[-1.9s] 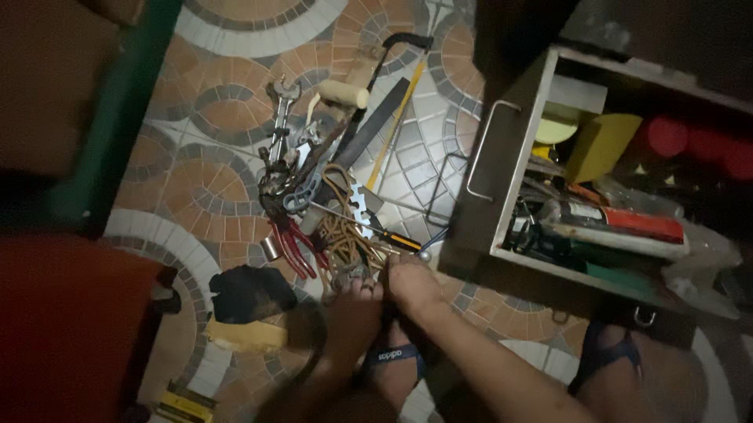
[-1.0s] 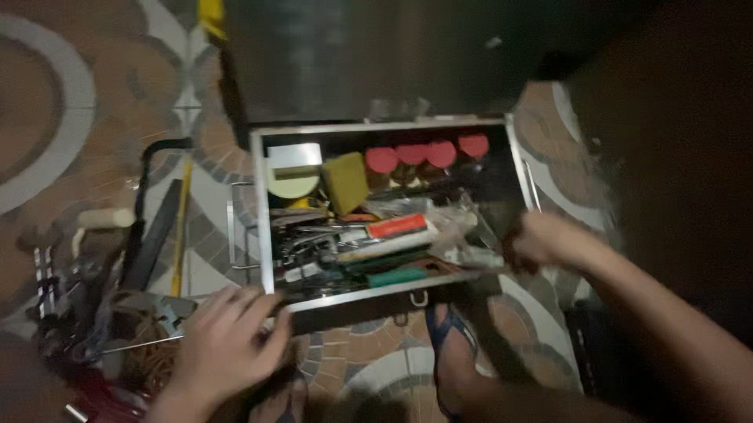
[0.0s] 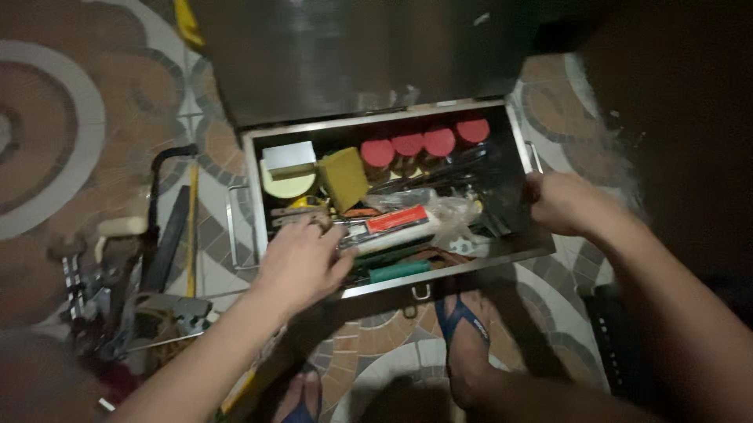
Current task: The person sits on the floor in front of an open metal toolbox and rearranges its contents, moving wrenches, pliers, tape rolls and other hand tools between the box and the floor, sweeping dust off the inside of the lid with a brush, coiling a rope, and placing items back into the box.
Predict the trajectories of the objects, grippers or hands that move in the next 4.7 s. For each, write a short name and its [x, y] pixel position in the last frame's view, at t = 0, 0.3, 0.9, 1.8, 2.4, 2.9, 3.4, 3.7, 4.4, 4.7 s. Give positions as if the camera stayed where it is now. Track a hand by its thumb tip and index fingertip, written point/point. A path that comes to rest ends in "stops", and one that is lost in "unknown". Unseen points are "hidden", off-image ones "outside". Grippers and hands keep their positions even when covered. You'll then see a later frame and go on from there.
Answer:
long screwdriver with orange and black handle: [191, 337] [191, 337] [191, 337] [176, 366] [175, 365] [188, 363] [193, 356] [194, 354] [219, 337] [229, 337]
left hand: [352, 256]/[339, 232] [254, 288]/[244, 270] [177, 395]/[171, 385] [160, 364]/[147, 356] [164, 366]/[150, 357] [165, 367]/[150, 357] [180, 366]/[163, 353] [182, 363]/[165, 351] [165, 370]/[157, 347] [161, 369]/[158, 350]
right hand: [541, 211]/[532, 198] [459, 247]/[455, 228] [264, 399]/[235, 377] [207, 399]/[191, 391] [204, 390]/[194, 387] [208, 388]/[198, 378] [216, 379]/[206, 374] [226, 375]/[206, 367] [259, 343]/[245, 325] [269, 339]/[254, 321]

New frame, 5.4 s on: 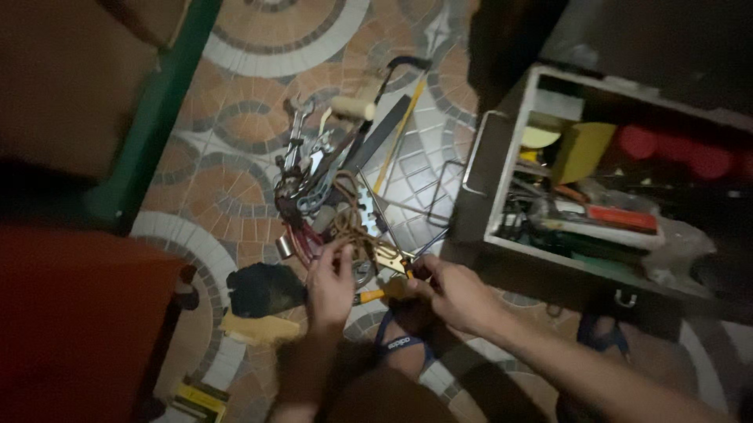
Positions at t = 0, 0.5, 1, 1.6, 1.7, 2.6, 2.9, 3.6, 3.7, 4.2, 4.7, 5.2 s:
long screwdriver with orange and black handle: [392, 236] [498, 227] [732, 267] [646, 268] [636, 267] hidden hidden hidden hidden hidden hidden hidden
paintbrush with yellow handle: [391, 290] [391, 290] [391, 290] [391, 290] [391, 290] [391, 290] [391, 290] [391, 290] [388, 281] [368, 270] [407, 184] [708, 202]
left hand: [349, 245]/[345, 239] [476, 229]/[468, 207] [630, 235]/[618, 207] [660, 261]/[651, 228] [675, 268]/[673, 236] [617, 232]/[611, 191] [477, 241]/[464, 210] [372, 301]/[370, 290] [365, 295]/[366, 289] [350, 291]/[349, 277] [390, 264]/[387, 243] [691, 266]/[632, 239]
right hand: [410, 282]/[420, 272] [546, 295]/[547, 271] outside [732, 284]/[727, 272] [731, 307]/[721, 284] outside/[742, 288] [718, 315]/[666, 263] [510, 304]/[496, 298] [509, 302]/[472, 282] [513, 304]/[487, 296] [640, 346]/[615, 319] outside

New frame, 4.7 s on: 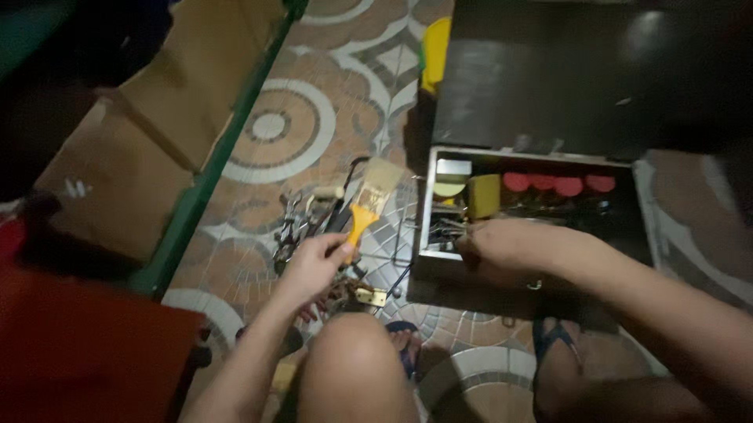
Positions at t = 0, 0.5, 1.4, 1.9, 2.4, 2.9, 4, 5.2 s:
paintbrush with yellow handle: [365, 213] [491, 189] [550, 197] [495, 162] [425, 167] [489, 163] [435, 168] [477, 163]
left hand: [352, 245]/[352, 241] [476, 210]/[460, 209] [433, 190]/[405, 185] [435, 185]/[408, 185] [431, 185]/[402, 185] [430, 183]/[400, 186] [437, 185]/[414, 185] [447, 182]/[429, 178]
right hand: [487, 270]/[479, 263] [518, 227]/[511, 180] [543, 202]/[539, 184] [492, 172]/[486, 151] [431, 175]/[430, 158] [475, 162]/[481, 155] [433, 179]/[428, 159] [479, 172]/[486, 158]

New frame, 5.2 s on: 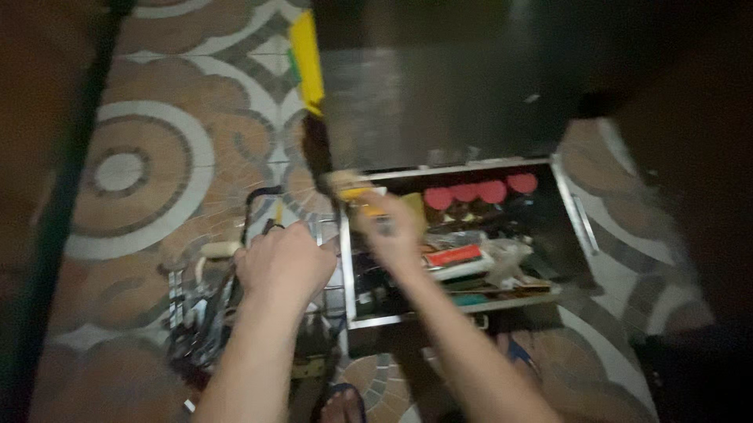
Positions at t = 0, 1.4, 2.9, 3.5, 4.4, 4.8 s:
paintbrush with yellow handle: [359, 196] [340, 258] [409, 188] [328, 220] [361, 206] [335, 205]
left hand: [322, 249]/[302, 244] [301, 247]/[273, 247] [303, 251]/[281, 249] [317, 245]/[303, 240] [326, 254]/[296, 247] [327, 252]/[296, 247]
right hand: [362, 214]/[365, 196] [349, 276]/[341, 260] [405, 194]/[415, 178] [328, 230]/[332, 209] [360, 221]/[371, 200] [330, 216]/[337, 200]

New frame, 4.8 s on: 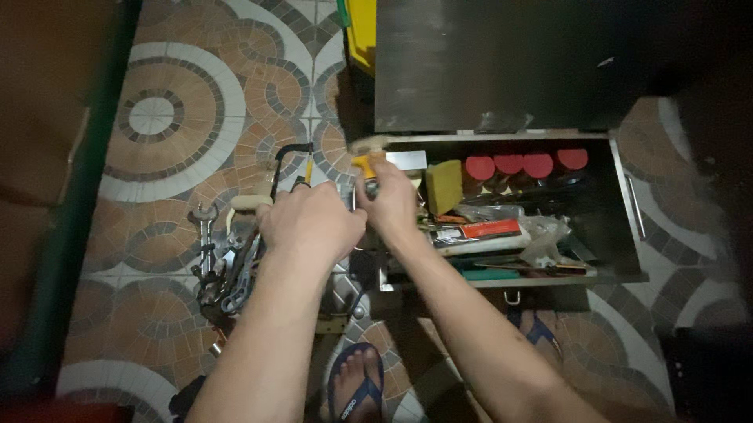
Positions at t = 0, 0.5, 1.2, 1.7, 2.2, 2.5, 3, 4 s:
paintbrush with yellow handle: [367, 163] [419, 156] [611, 138] [670, 138] [725, 143] [630, 146] [677, 142] [671, 123]
left hand: [360, 214]/[326, 206] [378, 219]/[343, 208] [470, 215]/[434, 194] [479, 216]/[449, 190] [480, 219]/[453, 182] [497, 220]/[470, 184] stops
right hand: [362, 175]/[370, 158] [417, 167]/[430, 145] [618, 156]/[627, 138] [676, 161]/[690, 139] [732, 160]/[740, 141] [642, 161]/[650, 138] [685, 162]/[694, 142] [679, 136]/[690, 119]

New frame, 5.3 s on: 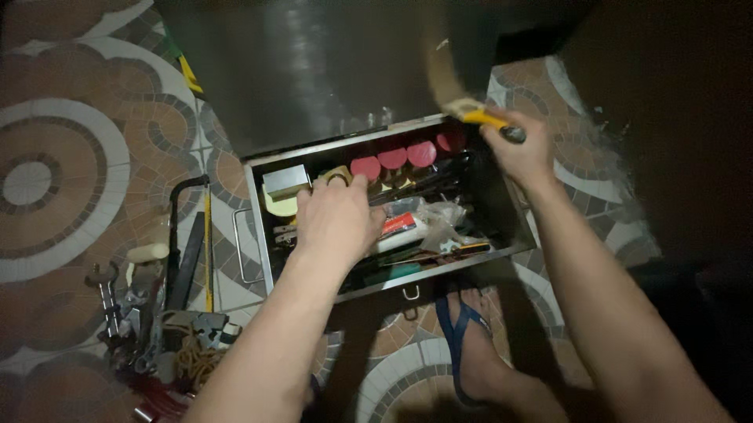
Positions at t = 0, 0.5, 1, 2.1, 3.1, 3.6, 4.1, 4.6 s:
paintbrush with yellow handle: [476, 116] [518, 116] [495, 114] [500, 114] [521, 117] [503, 117] [527, 108] [540, 109]
right hand: [487, 128]/[490, 111] [525, 127]/[531, 112] [504, 128]/[507, 109] [509, 126]/[511, 109] [530, 125]/[545, 112] [510, 128]/[512, 110] [541, 118]/[543, 101] [544, 114]/[559, 98]

